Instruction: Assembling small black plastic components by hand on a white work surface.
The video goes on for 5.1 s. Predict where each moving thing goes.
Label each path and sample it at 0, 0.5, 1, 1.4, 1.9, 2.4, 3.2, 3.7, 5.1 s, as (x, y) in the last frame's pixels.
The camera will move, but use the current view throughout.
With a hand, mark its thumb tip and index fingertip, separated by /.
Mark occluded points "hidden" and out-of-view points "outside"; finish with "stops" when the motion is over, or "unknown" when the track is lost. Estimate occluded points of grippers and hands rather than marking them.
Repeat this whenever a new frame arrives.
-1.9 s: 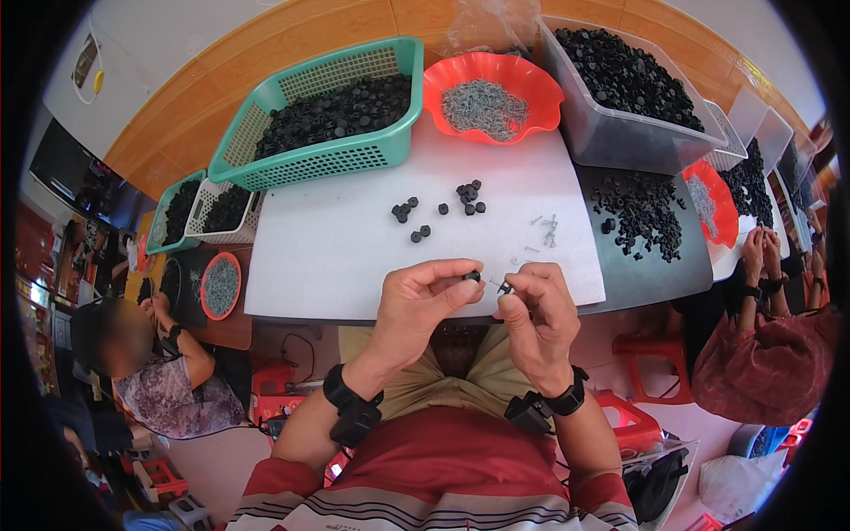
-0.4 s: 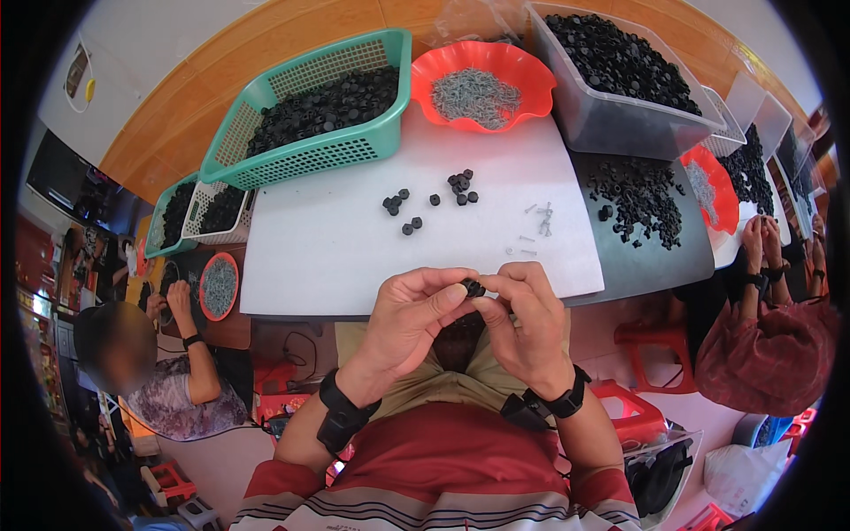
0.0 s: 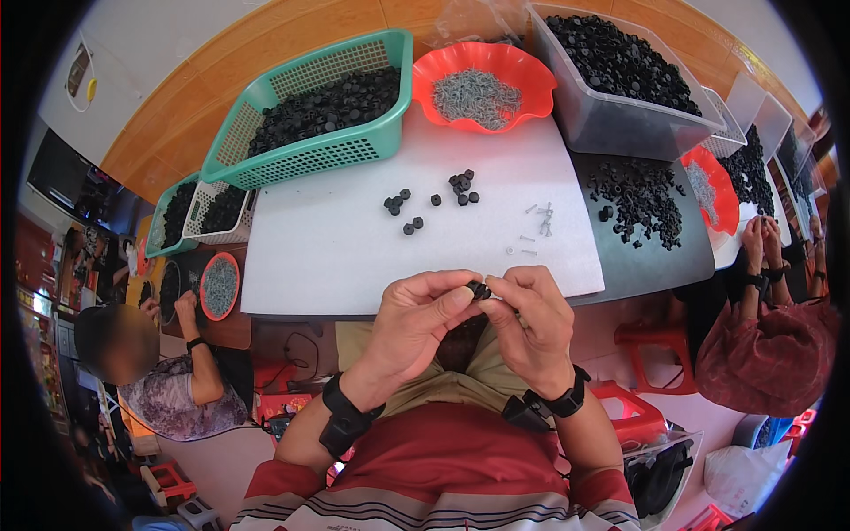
black plastic cap: (475, 289) (480, 294) (483, 296) (486, 301) (490, 305) (499, 309) (482, 322) (484, 327) (474, 365)
left hand: (459, 295)/(470, 277) (463, 298)/(475, 283) (468, 301)/(479, 285) (470, 307)/(482, 290) (474, 311)/(482, 299) (485, 315)/(495, 302) (471, 326)/(481, 312) (474, 319)/(484, 310) (465, 344)/(483, 349)
right hand: (482, 301)/(490, 276) (485, 304)/(491, 284) (490, 306)/(494, 286) (491, 309)/(494, 289) (489, 314)/(499, 297) (493, 313)/(508, 310) (541, 257)/(540, 247) (549, 256)/(541, 246) (491, 360)/(486, 350)

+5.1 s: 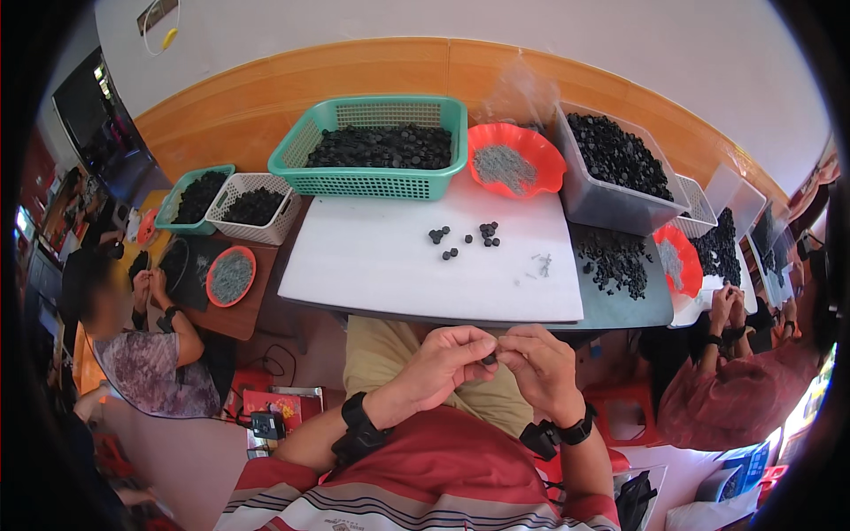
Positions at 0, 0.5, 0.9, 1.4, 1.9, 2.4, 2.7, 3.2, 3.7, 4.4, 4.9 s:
black plastic cap: (489, 357) (473, 346) (445, 311) (392, 197) hidden hidden hidden hidden hidden hidden hidden
thin metal pin: hidden (495, 331) (512, 285) (515, 288) (512, 289) (511, 290) (510, 289) stops
small group of black plastic caps: (466, 239) (466, 239) (466, 239) (466, 239) (466, 239) (466, 239) (466, 239) (466, 239) (466, 239) (489, 242) (484, 245)
left hand: (484, 339)/(496, 346) (468, 331)/(477, 333) (445, 315)/(450, 302) (393, 204)/(389, 191) (355, 150)/(354, 142) (378, 159)/(362, 173) (378, 158)/(359, 175) (378, 159)/(360, 176) (391, 173)/(380, 161) (497, 264)/(493, 217) (493, 255)/(489, 243)
right hand: (502, 353)/(503, 341) (504, 328)/(504, 320) (521, 290)/(520, 286) (522, 294)/(521, 291) (519, 293)/(520, 292) (519, 295)/(519, 293) (518, 295)/(519, 293) (521, 295)/(521, 292) (520, 292)/(520, 288) stops

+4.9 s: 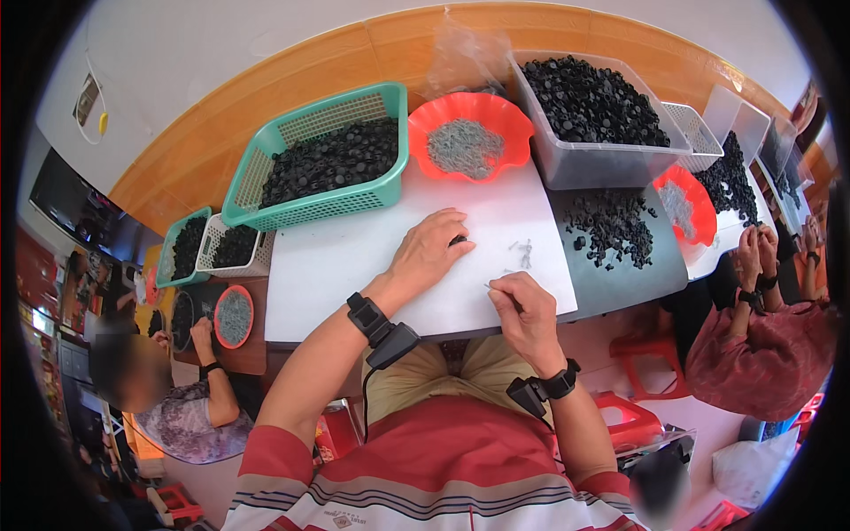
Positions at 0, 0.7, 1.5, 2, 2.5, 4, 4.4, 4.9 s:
small black plastic clip: hidden hidden (501, 344) (496, 347) (451, 301) (433, 292) stops
left hand: (469, 249)/(463, 235) (453, 294)/(456, 280) (487, 346)/(498, 332) (485, 346)/(489, 339) (441, 304)/(450, 291) (432, 299)/(430, 290) stops
right hand: (496, 292)/(495, 285) (497, 302)/(497, 296) (512, 353)/(515, 349) (500, 356)/(498, 346) (586, 224)/(589, 212) (593, 135)/(593, 119) (556, 83)/(557, 63) (548, 91)/(553, 78)

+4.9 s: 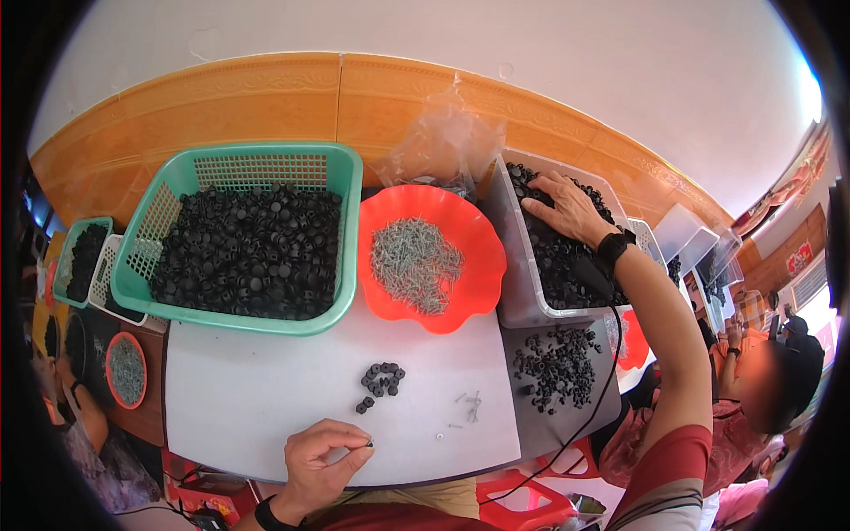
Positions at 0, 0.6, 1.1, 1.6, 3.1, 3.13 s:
small black plastic clip: (371, 445) (372, 442) (372, 441) (373, 439) (357, 426) (357, 426)
handful of black plastic caps: hidden hidden hidden (549, 199) (362, 384) (362, 384)
right hand: (527, 204)/(533, 186) (529, 211)/(538, 200) (525, 208)/(537, 201) (538, 203)/(554, 202) (366, 385)/(381, 372) (364, 385)/(381, 373)

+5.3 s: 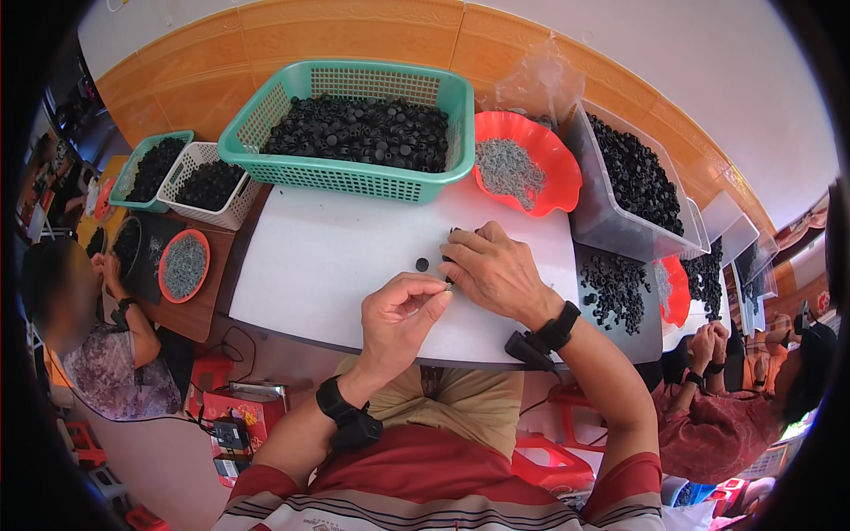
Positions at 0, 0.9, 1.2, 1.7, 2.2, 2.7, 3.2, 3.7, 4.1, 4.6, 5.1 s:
small black plastic clip: (449, 288) (449, 292) (449, 294) (448, 294) (445, 296) (440, 296) (441, 296) (443, 296) (444, 297) (446, 292) (406, 277)
handful of black plastic caps: (458, 252) (475, 264) (475, 264) (475, 264) (475, 264) (475, 264) (475, 264) (475, 264) (475, 264) (475, 264) hidden
handful of black plastic caps: hidden hidden hidden hidden hidden hidden hidden hidden (625, 182) (628, 169) (432, 242)
right hand: (452, 273)/(451, 252) (491, 239)/(485, 223) (471, 237)/(462, 224) (481, 230)/(463, 221) (615, 151)/(618, 140) (599, 191)/(596, 174) (606, 200)/(609, 198) (607, 199)/(607, 199) (617, 179)/(618, 181) (607, 162)/(608, 161) (428, 266)/(435, 259)

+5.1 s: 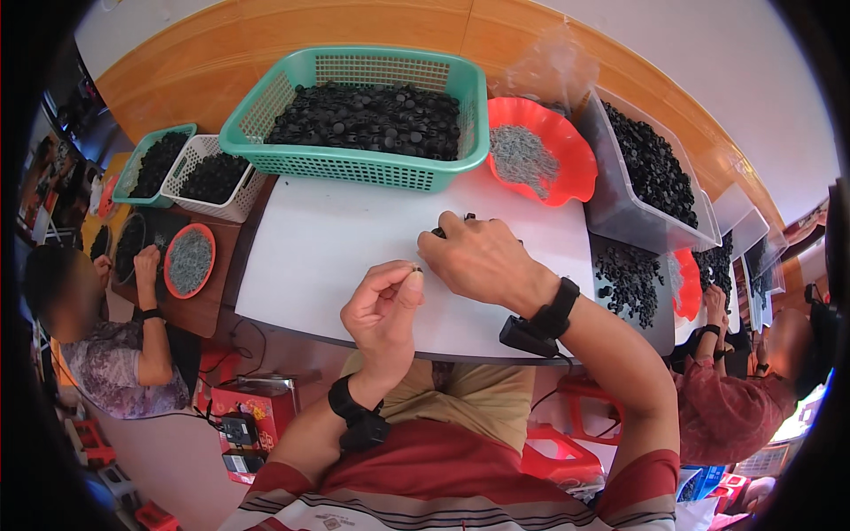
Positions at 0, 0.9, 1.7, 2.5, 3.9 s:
small black plastic clip: (417, 269) (427, 268) (432, 266) (434, 267) (467, 318)
handful of black plastic caps: hidden hidden hidden (449, 264) (489, 269)
handful of black plastic caps: (444, 232) (445, 238) (445, 248) (450, 265) (489, 269)
left hand: (415, 282)/(411, 270) (424, 281)/(421, 270) (430, 280)/(427, 268) (433, 278)/(430, 267) (447, 314)/(455, 309)
right hand: (439, 257)/(447, 250) (441, 264)/(444, 252) (444, 269)/(438, 244) (456, 252)/(463, 242) (473, 331)/(477, 317)

